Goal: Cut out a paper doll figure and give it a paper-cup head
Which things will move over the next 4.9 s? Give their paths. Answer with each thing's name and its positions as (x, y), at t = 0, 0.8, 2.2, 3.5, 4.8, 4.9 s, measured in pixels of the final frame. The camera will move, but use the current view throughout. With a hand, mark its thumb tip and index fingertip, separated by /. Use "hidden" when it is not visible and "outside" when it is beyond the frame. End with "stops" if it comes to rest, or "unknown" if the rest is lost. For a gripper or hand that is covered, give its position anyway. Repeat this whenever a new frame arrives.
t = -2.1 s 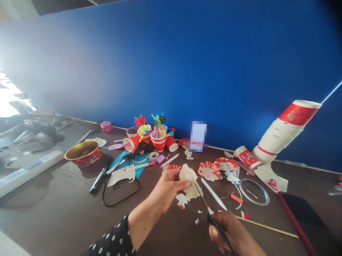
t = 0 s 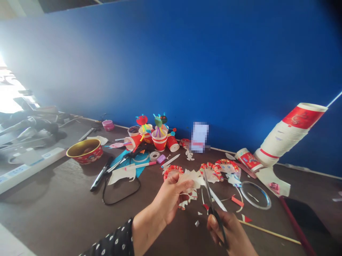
black-handled scissors: (212, 207) (209, 214) (212, 211) (215, 215) (230, 198) (232, 198)
white paper doll cutout: (191, 181) (190, 181) (194, 193) (205, 203) (215, 199) (215, 199)
left hand: (194, 182)/(190, 180) (195, 181)/(186, 182) (196, 184)/(189, 184) (200, 193)/(193, 192) (208, 203)/(204, 209) (209, 205)/(206, 212)
right hand: (209, 213)/(211, 232) (207, 223)/(211, 239) (209, 218)/(215, 236) (204, 215)/(209, 231) (216, 205)/(221, 213) (216, 204)/(223, 214)

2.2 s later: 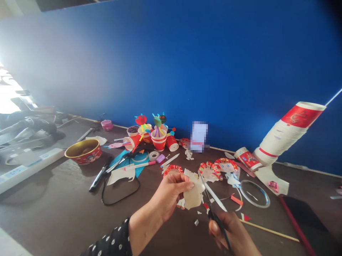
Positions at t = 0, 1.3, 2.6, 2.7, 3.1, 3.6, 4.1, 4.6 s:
black-handled scissors: (211, 210) (214, 214) (229, 197) (231, 197) (229, 197) (228, 196) (228, 195) (216, 217)
white paper doll cutout: (193, 192) (204, 202) (214, 198) (214, 198) (213, 201) (212, 202) (206, 186) (193, 174)
left hand: (196, 183)/(188, 184) (199, 193)/(192, 191) (207, 202)/(203, 208) (208, 205)/(205, 211) (210, 216)/(207, 219) (211, 217)/(204, 221) (207, 203)/(201, 210) (194, 187)/(189, 195)
right hand: (208, 217)/(214, 235) (203, 214)/(208, 230) (215, 204)/(220, 212) (216, 203)/(222, 213) (216, 202)/(224, 217) (216, 203)/(225, 218) (215, 204)/(224, 217) (215, 232)/(228, 245)

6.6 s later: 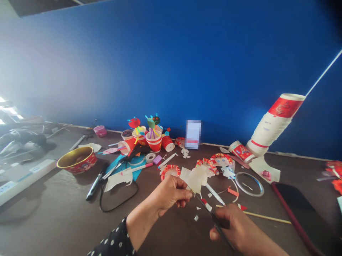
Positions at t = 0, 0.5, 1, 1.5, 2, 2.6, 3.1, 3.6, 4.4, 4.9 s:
black-handled scissors: (212, 213) (211, 213) (212, 212) (212, 213) (212, 213) (212, 211) (212, 211) (212, 211) (212, 209) (211, 206)
white paper doll cutout: (197, 178) (195, 177) (194, 175) (194, 176) (195, 178) (193, 176) (192, 176) (190, 177) (187, 180) (189, 184)
left hand: (193, 195)/(190, 199) (193, 193)/(190, 197) (195, 192)/(191, 196) (190, 183)/(187, 181) (191, 185)/(186, 180) (190, 185)/(185, 177) (190, 185)/(185, 181) (191, 185)/(184, 182) (193, 186)/(192, 183) (193, 184)/(193, 183)
right hand: (212, 232)/(227, 235) (211, 231)/(224, 237) (211, 229)/(224, 238) (210, 229)/(225, 239) (211, 229)/(226, 235) (211, 226)/(226, 231) (210, 226)/(225, 230) (210, 226)/(225, 230) (209, 221)/(223, 229) (210, 215)/(218, 230)

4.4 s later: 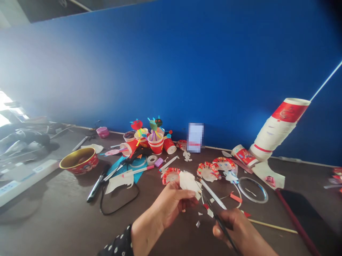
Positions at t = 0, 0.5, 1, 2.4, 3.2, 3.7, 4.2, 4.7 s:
black-handled scissors: (215, 215) (214, 212) (213, 211) (207, 211) (211, 210) (212, 213) stops
white paper doll cutout: (190, 184) (191, 188) (192, 189) (182, 178) (191, 188) (191, 196) stops
left hand: (195, 191)/(194, 187) (196, 189)/(195, 188) (196, 190)/(196, 190) (187, 178)/(183, 177) (196, 190)/(194, 190) (195, 185)/(191, 188) stops
right hand: (211, 228)/(226, 237) (213, 222)/(221, 238) (214, 222)/(218, 239) (207, 221)/(211, 239) (206, 219)/(216, 234) (213, 223)/(219, 238) (211, 227)/(218, 239) (207, 227)/(222, 240)

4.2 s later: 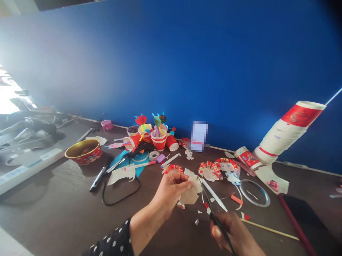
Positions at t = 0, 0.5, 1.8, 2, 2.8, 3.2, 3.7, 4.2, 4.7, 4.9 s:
black-handled scissors: (212, 213) (212, 215) (213, 212) (213, 212) (214, 213) (212, 217) (212, 217) (215, 224) stops
white paper doll cutout: (191, 191) (190, 192) (194, 197) (195, 198) (195, 200) (195, 206) (198, 209) (201, 209) (212, 203) (211, 204)
left hand: (196, 182)/(191, 184) (196, 183)/(193, 186) (197, 187)/(191, 187) (196, 187)/(191, 188) (196, 188)/(192, 187) (198, 189)/(193, 190) (197, 189)/(193, 189) (196, 184)/(192, 187) (196, 189)/(193, 191) (195, 189)/(192, 190)
right hand: (212, 226)/(218, 239) (208, 225)/(222, 240) (207, 223)/(220, 237) (205, 224)/(220, 236) (210, 227)/(223, 237) (207, 231)/(223, 240) stops

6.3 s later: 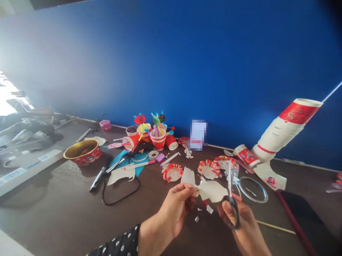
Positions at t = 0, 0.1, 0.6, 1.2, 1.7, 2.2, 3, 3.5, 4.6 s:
white paper doll cutout: (212, 191) (214, 195) (220, 201) (217, 206) (218, 213) (213, 209) (156, 163) (153, 167) (153, 167)
white trapezoid paper piece: (188, 176) (188, 176) (188, 176) (188, 176) (188, 176) (188, 176) (188, 176) (188, 176) (214, 195)
left hand: (197, 190)/(193, 192) (200, 193)/(196, 197) (207, 199)/(205, 205) (215, 208)/(211, 212) (215, 213)/(210, 216) (211, 205)/(206, 211) (153, 163)/(153, 157) (185, 181)/(183, 172) (205, 200)/(201, 202)
right hand: (219, 201)/(219, 212) (220, 199)/(222, 209) (222, 201)/(230, 211) (219, 202)/(228, 213) (217, 205)/(228, 215) (215, 208)/(226, 217) (219, 197)/(227, 212) (217, 199)/(224, 213) (218, 203)/(219, 202)

